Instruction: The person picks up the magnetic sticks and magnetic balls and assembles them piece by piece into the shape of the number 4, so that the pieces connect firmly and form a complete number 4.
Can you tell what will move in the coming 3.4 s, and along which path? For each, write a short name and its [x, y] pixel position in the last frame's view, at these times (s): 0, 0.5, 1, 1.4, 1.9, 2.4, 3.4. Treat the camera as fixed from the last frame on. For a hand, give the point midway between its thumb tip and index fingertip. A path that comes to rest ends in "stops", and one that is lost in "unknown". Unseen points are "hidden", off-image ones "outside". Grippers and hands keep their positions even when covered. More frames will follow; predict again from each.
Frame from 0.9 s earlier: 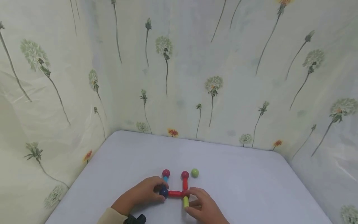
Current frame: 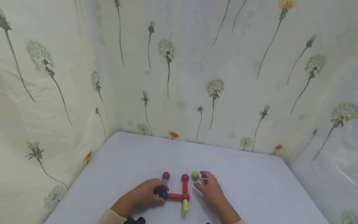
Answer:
lime green magnetic ball: [195, 175] [194, 176] [195, 179] [194, 182] [194, 191] [191, 202] [187, 217]
right hand: [203, 175] [198, 173] [199, 176] [198, 179] [198, 188] [195, 198] [192, 212]

